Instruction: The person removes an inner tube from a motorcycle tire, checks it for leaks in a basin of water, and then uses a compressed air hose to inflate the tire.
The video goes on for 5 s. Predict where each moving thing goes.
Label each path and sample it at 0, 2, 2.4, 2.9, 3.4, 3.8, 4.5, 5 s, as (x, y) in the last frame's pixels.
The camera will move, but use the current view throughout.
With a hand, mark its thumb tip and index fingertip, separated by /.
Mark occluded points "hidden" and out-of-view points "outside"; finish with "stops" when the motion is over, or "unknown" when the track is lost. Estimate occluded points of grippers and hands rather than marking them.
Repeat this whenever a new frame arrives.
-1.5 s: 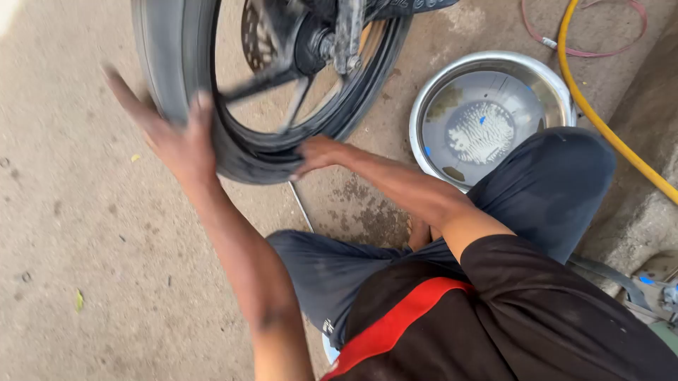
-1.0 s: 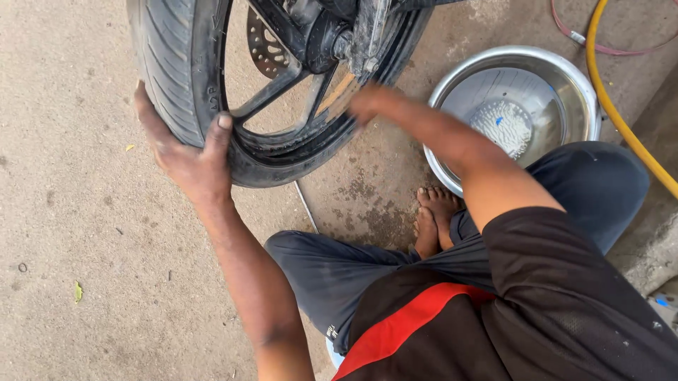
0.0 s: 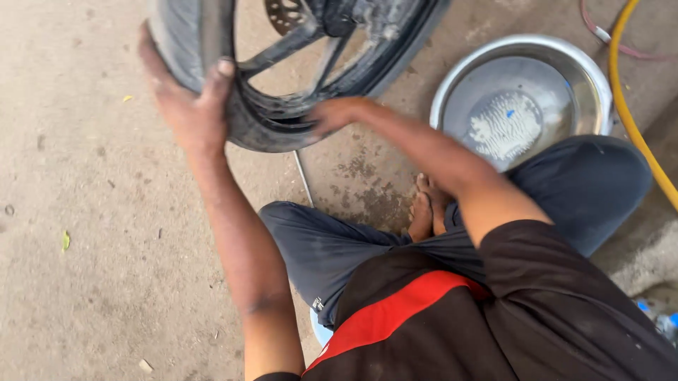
motorcycle front wheel with tire: (288, 53) (321, 48) stops
black rubber inner tube: hidden (19, 60) (321, 250) (329, 213) (338, 98) (342, 102) (321, 85) (405, 98)
left hand: (229, 65)/(140, 28) (68, 174)/(125, 86) (256, 187)/(288, 161) (207, 153)/(229, 125) (246, 69)/(171, 26) (232, 116)/(231, 114) (189, 97)/(161, 86) outside
right hand: (316, 139)/(305, 120) (377, 140)/(362, 134) (395, 240)/(342, 200) (437, 204)/(399, 167) (394, 43)/(394, 23) (384, 35)/(383, 20) (355, 78)/(346, 55) (345, 85)/(350, 52)

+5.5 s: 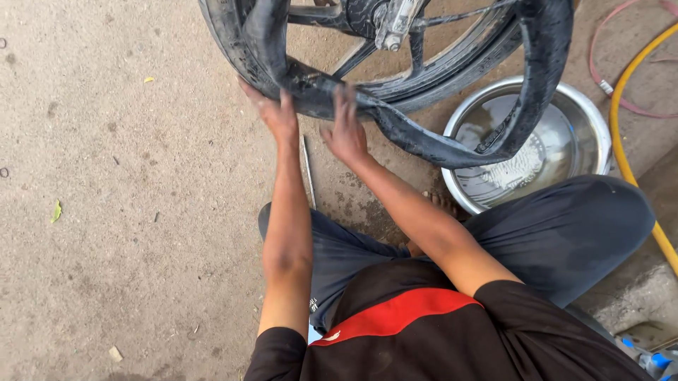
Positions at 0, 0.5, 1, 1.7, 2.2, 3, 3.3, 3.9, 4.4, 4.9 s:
motorcycle front wheel with tire: (366, 42) (371, 44) (367, 42) (365, 52) (361, 54) (368, 56) (370, 55) (369, 60) (367, 53) (369, 47)
black rubber inner tube: (418, 138) (428, 144) (429, 146) (479, 154) (444, 155) (446, 151) (448, 153) (441, 154) (440, 147) (442, 147)
left hand: (283, 83)/(233, 77) (292, 91)/(249, 84) (295, 91)/(246, 87) (284, 83)/(253, 79) (297, 81)/(273, 112) (299, 100)/(275, 103) (299, 106)/(282, 99) (294, 101)/(275, 107) (293, 104)/(278, 102) (292, 106)/(290, 114)
right hand: (325, 131)/(346, 91) (321, 107)/(345, 73) (321, 108)/(330, 91) (268, 79)/(267, 70) (322, 128)/(320, 110) (332, 80)/(329, 86) (335, 79)/(315, 91) (338, 75)/(310, 95) (351, 81)/(313, 89) (347, 80)/(309, 96)

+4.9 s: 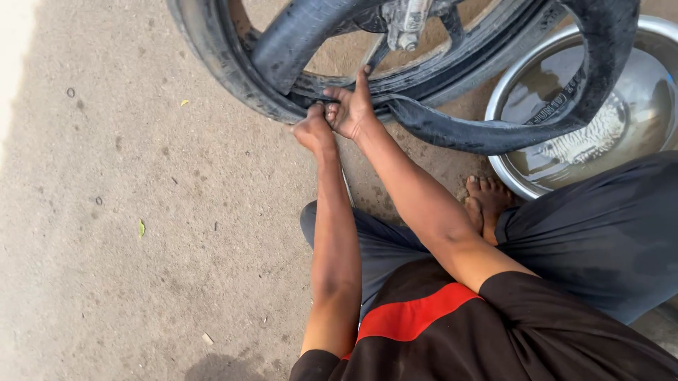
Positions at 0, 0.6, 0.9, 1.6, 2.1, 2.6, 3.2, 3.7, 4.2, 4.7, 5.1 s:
motorcycle front wheel with tire: (366, 48) (366, 50) (382, 36) (395, 9) (366, 57) (341, 103) stops
black rubber inner tube: (482, 137) (476, 133) (492, 130) (499, 123) (492, 157) stops
small metal valve nut: hidden hidden hidden hidden (392, 117) (389, 121) (360, 151) (338, 81) stops
left hand: (316, 105)/(316, 113) (308, 109)/(295, 125) (313, 109)/(311, 107) (317, 114)/(322, 113) (313, 107)/(320, 106) (310, 170)/(292, 157) (330, 234)/(304, 230) (332, 232)/(308, 226) stops
right hand: (369, 66)/(331, 92) (371, 74)/(324, 92) (370, 78)/(327, 90) (372, 79)/(342, 97) (358, 80)/(321, 97) (393, 123)/(398, 116) (364, 158)/(364, 155) (344, 81)/(331, 77) (341, 78)/(338, 79) (333, 69)/(345, 78) (338, 76)/(339, 77)

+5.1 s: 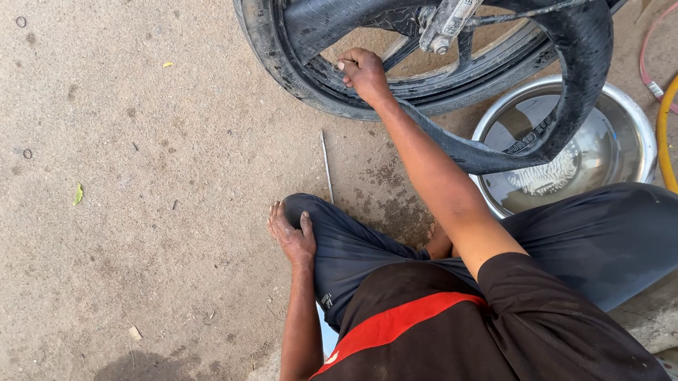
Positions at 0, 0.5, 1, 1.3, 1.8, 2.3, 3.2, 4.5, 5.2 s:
motorcycle front wheel with tire: (408, 44) (408, 44) (408, 44) (408, 44) (408, 44) (396, 64) (369, 64) (386, 46) (393, 32)
black rubber inner tube: (503, 161) (503, 161) (503, 161) (503, 161) (503, 161) (506, 183) (489, 122) (500, 96) (550, 96)
left hand: (305, 213)/(281, 202) (306, 214)/(283, 204) (307, 211)/(282, 202) (307, 211)/(283, 200) (304, 194)/(280, 181) (306, 101)/(300, 86) (364, 102)/(325, 121) (343, 114)/(355, 108) (352, 111)/(329, 104)
right hand: (340, 62)/(339, 64) (330, 49)/(349, 50) (361, 87)/(365, 68) (355, 87)/(362, 68) (352, 85)/(351, 59) (408, 139)/(441, 112) (404, 97)/(415, 72) (321, 134)/(343, 117) (442, 109)/(457, 104)

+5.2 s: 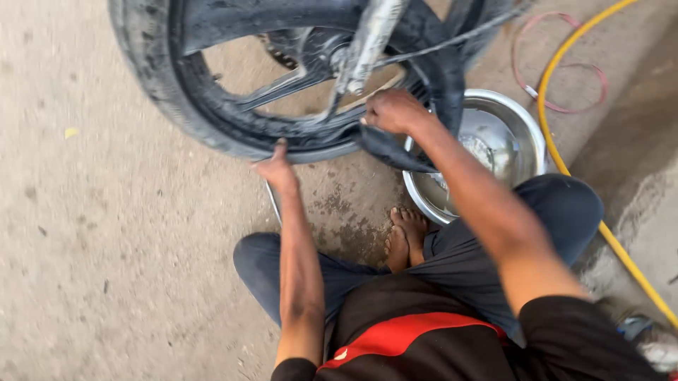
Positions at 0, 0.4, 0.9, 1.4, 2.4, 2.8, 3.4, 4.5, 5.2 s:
motorcycle front wheel with tire: (307, 64) (281, 82) (296, 81) (301, 77) (320, 66) (338, 44) (317, 56) (319, 63) (328, 53)
black rubber inner tube: (445, 95) (406, 111) (403, 115) (403, 87) (431, 108) (426, 105) (412, 111) (407, 70) (417, 70)
left hand: (282, 140)/(257, 138) (176, 90)/(87, 80) (293, 122)/(260, 143) (297, 129)/(267, 152) (253, 158)/(248, 144) (160, 63)/(138, 61) (277, 122)/(225, 124) (269, 125)/(226, 139) (269, 123)/(246, 131)
right hand: (363, 122)/(374, 115) (440, 99)/(443, 95) (324, 167)/(335, 122) (326, 119)/(318, 105) (272, 145)/(265, 130) (345, 142)/(355, 124) (327, 156)/(340, 118) (282, 119)/(285, 119) (239, 135)/(245, 106)

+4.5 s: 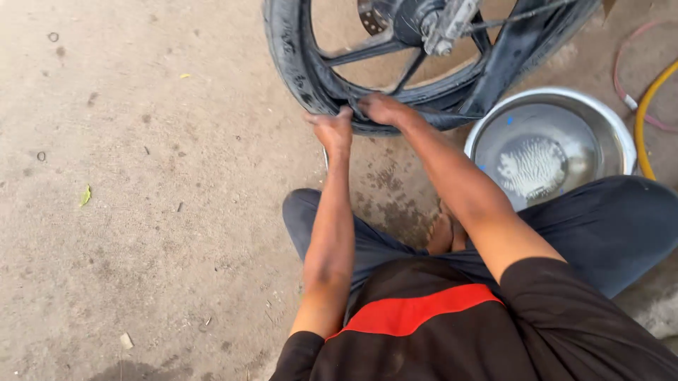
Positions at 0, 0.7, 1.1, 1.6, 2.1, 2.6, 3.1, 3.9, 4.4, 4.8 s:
motorcycle front wheel with tire: (413, 48) (423, 41) (408, 68) (426, 40) (425, 29) (414, 47) (427, 25) (449, 13) (448, 36) (406, 80)
black rubber inner tube: (493, 79) (500, 84) (476, 80) (506, 83) (543, 84) (499, 66) (440, 98) (478, 135) (519, 87) (519, 87)
left hand: (346, 106)/(305, 111) (345, 105)/(323, 109) (345, 104)/(305, 114) (336, 103)/(311, 112) (281, 39)/(269, 38) (288, 64)/(261, 65) (352, 104)/(314, 125) (375, 118)/(337, 129) (366, 130)/(319, 128) (373, 121)/(369, 114)
right hand: (358, 105)/(359, 107) (318, 108)/(329, 86) (379, 137)/(376, 114) (348, 137)/(349, 109) (406, 118)/(414, 103) (420, 93)/(423, 83) (381, 100)/(383, 92) (379, 117)/(376, 107) (385, 123)/(387, 117) (388, 139)/(395, 115)

